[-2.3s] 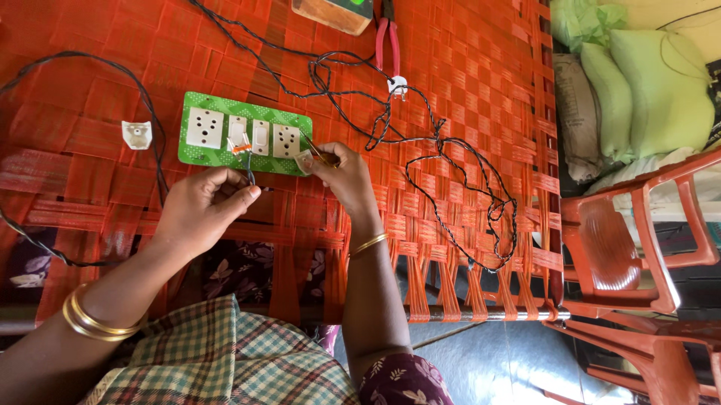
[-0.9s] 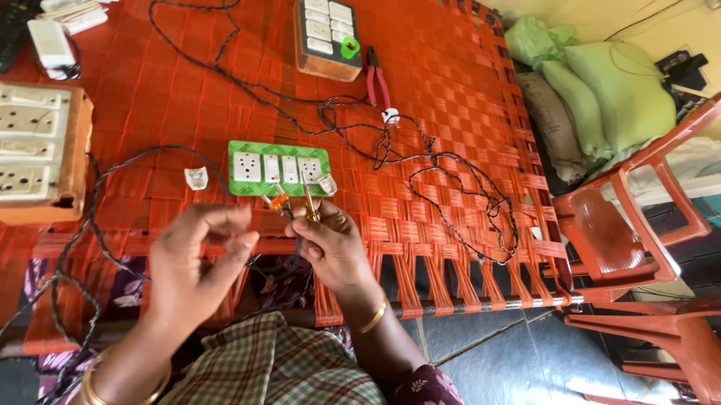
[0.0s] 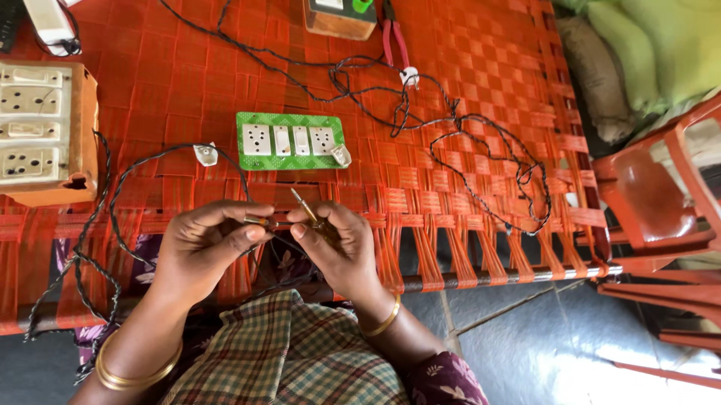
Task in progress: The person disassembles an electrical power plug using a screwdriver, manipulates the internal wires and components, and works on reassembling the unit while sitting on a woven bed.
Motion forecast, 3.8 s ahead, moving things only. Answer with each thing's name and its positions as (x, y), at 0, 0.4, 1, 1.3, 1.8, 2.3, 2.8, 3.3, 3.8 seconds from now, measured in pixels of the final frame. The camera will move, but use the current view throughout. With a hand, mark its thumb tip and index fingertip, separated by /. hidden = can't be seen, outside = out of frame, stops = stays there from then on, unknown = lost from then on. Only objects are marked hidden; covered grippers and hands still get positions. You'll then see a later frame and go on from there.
small yellow-handled screwdriver: (312, 216) (303, 232) (306, 231) (306, 240) (306, 242) (296, 224) (302, 225) (299, 209) (290, 232)
orange two-pin plug core with black cord: (266, 223) (270, 226) (270, 226) (271, 230) (272, 231) (266, 215) (276, 222) (260, 208) (255, 200)
left hand: (256, 233)/(263, 212) (259, 236)/(264, 217) (262, 235)/(264, 218) (265, 238)/(267, 222) (267, 236)/(268, 225) (260, 227)/(266, 212) (266, 230)/(274, 220) (251, 212)/(257, 199) (239, 206)/(241, 204)
right hand: (296, 228)/(297, 218) (281, 239)/(291, 219) (283, 239)/(295, 224) (282, 238)/(294, 227) (280, 239)/(297, 233) (276, 236)/(287, 220) (291, 227)/(299, 215) (280, 227)/(283, 206) (286, 229)/(291, 217)

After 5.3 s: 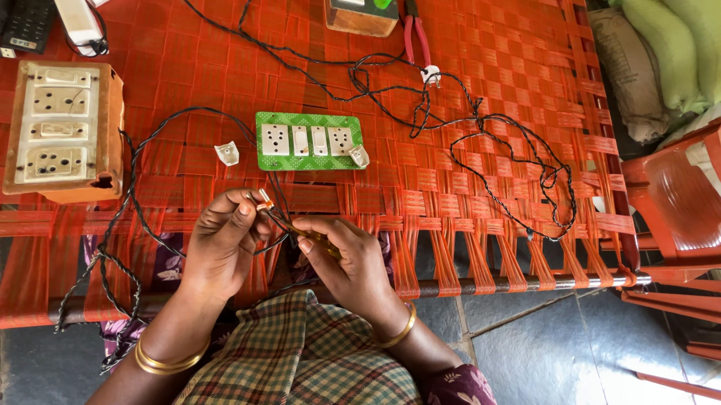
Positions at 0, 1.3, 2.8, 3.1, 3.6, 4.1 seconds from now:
small yellow-handled screwdriver: (313, 237) (295, 228) (291, 229) (307, 223) (308, 227) (322, 211)
orange two-pin plug core with black cord: (264, 205) (268, 204) (273, 203) (266, 198) (281, 209) (287, 226)
left hand: (243, 207)/(250, 204) (247, 207)/(253, 203) (258, 209)/(262, 205) (248, 204)/(252, 200) (265, 214)/(268, 199) (285, 237)/(290, 221)
right hand: (304, 242)/(300, 220) (308, 240)/(295, 230) (305, 241)/(294, 225) (304, 241)/(307, 218) (294, 231)/(301, 218) (320, 227)/(315, 223)

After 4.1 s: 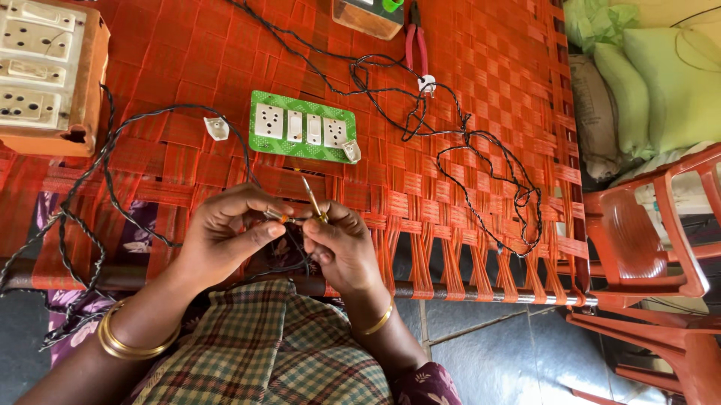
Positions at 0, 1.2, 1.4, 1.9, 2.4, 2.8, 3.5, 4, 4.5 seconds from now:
small yellow-handled screwdriver: (317, 207) (285, 192) (286, 194) (285, 192) (285, 191) (287, 191) (295, 192) (329, 186) (303, 212)
orange two-pin plug core with black cord: (279, 217) (250, 178) (251, 177) (255, 181) (255, 181) (257, 182) (248, 176) (254, 182) (252, 184)
left hand: (276, 229)/(283, 213) (248, 180)/(254, 183) (249, 181)/(255, 182) (254, 184)/(260, 184) (256, 185)/(264, 185) (258, 188)/(264, 184) (246, 182)/(254, 179) (252, 192)/(255, 176) (250, 190)/(254, 178)
right hand: (312, 222)/(308, 218) (292, 208)/(290, 190) (288, 212)/(287, 195) (293, 208)/(289, 192) (292, 208)/(287, 192) (288, 207)/(287, 192) (291, 203)/(295, 184) (320, 193)/(314, 195) (304, 222)/(291, 223)

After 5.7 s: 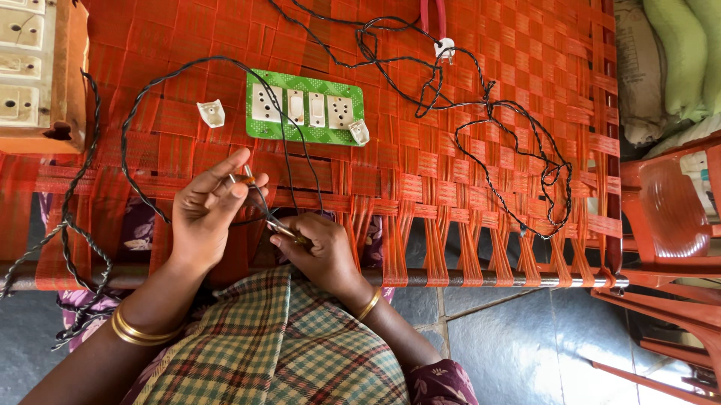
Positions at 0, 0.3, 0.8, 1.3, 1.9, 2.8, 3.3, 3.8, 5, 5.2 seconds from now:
small yellow-handled screwdriver: (288, 234) (282, 238) (270, 245) (271, 252) (292, 233) (318, 210) (354, 178) (334, 194) (308, 203) (317, 206)
orange two-pin plug core with black cord: (247, 182) (227, 199) (215, 209) (206, 219) (234, 197) (271, 170) (270, 165) (277, 171) (257, 169) (268, 171)
white plug casing half: (211, 113) (211, 113) (212, 109) (212, 99) (248, 78) (246, 168) (252, 174) (252, 177) (254, 181) (248, 186)
left hand: (237, 188)/(241, 155) (179, 154)/(204, 128) (229, 117)/(199, 108) (206, 111)/(210, 88) (253, 101)/(262, 76) (236, 158)/(270, 151) (251, 161)/(277, 150) (197, 160)/(265, 137) (209, 164)/(256, 137) (230, 161)/(255, 154)
right hand: (274, 240)/(279, 224) (273, 242)/(272, 229) (277, 246)/(271, 233) (280, 235)/(268, 226) (227, 319)/(210, 330) (301, 217)/(304, 204) (333, 180)/(327, 181) (290, 201)/(297, 188) (274, 199)/(281, 192) (283, 200)/(291, 193)

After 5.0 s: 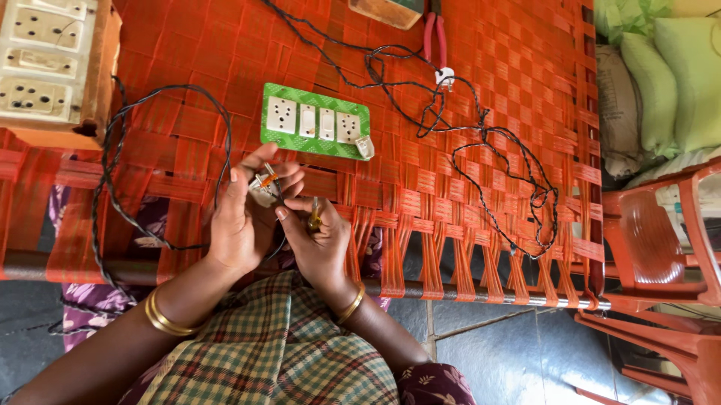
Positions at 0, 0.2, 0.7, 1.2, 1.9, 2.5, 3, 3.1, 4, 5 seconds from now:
small yellow-handled screwdriver: (314, 216) (325, 219) (335, 221) (330, 221) (319, 224) (299, 226) (293, 226) (294, 226) (285, 239) (370, 177)
orange two-pin plug core with black cord: (268, 181) (278, 183) (292, 184) (289, 184) (267, 188) (252, 194) (257, 195) (255, 195) (248, 191) (242, 190)
white plug casing half: (263, 192) (258, 196) (244, 207) (242, 209) (251, 196) (256, 203) (266, 203) (264, 204) stops
left hand: (226, 174)/(269, 151) (244, 172)/(266, 166) (279, 197)/(275, 170) (279, 195)/(276, 180) (204, 170)/(256, 147) (208, 182)/(264, 152) (248, 187)/(270, 154) (262, 187)/(271, 153) (254, 173)/(265, 148) (257, 170)/(259, 143)
right hand: (282, 211)/(290, 203) (291, 212)/(299, 206) (297, 214)/(307, 211) (293, 215)/(302, 211) (284, 220)/(290, 213) (272, 220)/(279, 215) (274, 222)/(283, 221) (274, 221)/(283, 221) (275, 235)/(280, 217) (367, 190)/(363, 177)

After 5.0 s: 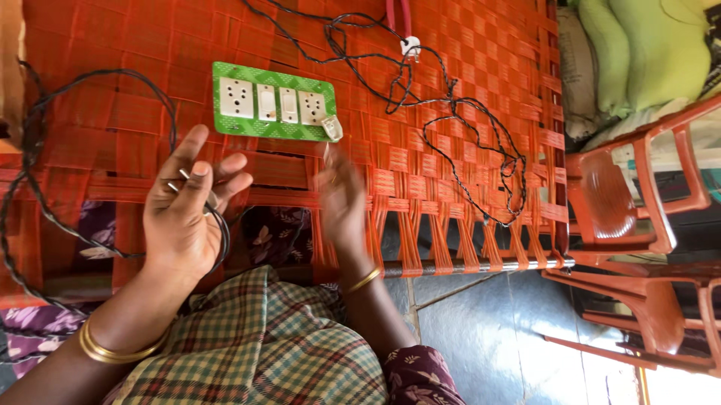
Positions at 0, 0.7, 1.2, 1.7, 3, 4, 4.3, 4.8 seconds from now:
small yellow-handled screwdriver: (329, 163) (350, 172) (365, 177) stops
orange two-pin plug core with black cord: (188, 187) (201, 189) (197, 195) (202, 202) (212, 204) (249, 215) (256, 212) (257, 209)
white plug casing half: (208, 201) (219, 202) (216, 208) (220, 215) (215, 206) (253, 215) (260, 215) (261, 211)
white plug casing half: (332, 128) (331, 129) (334, 174) (333, 186) (216, 222) (250, 224) (257, 222) (258, 218)
left hand: (201, 165)/(203, 132) (210, 170)/(214, 137) (206, 177)/(211, 145) (210, 184)/(216, 150) (170, 182)/(225, 194) (234, 234)/(229, 184) (244, 228)/(243, 211) (247, 220)/(246, 205)
right hand: (328, 175)/(324, 162) (324, 137)/(351, 114) (338, 168)/(338, 155) (323, 185)/(330, 168) (227, 225)/(237, 200) (256, 228)/(272, 197) (256, 234)/(273, 202) (259, 229)/(276, 203)

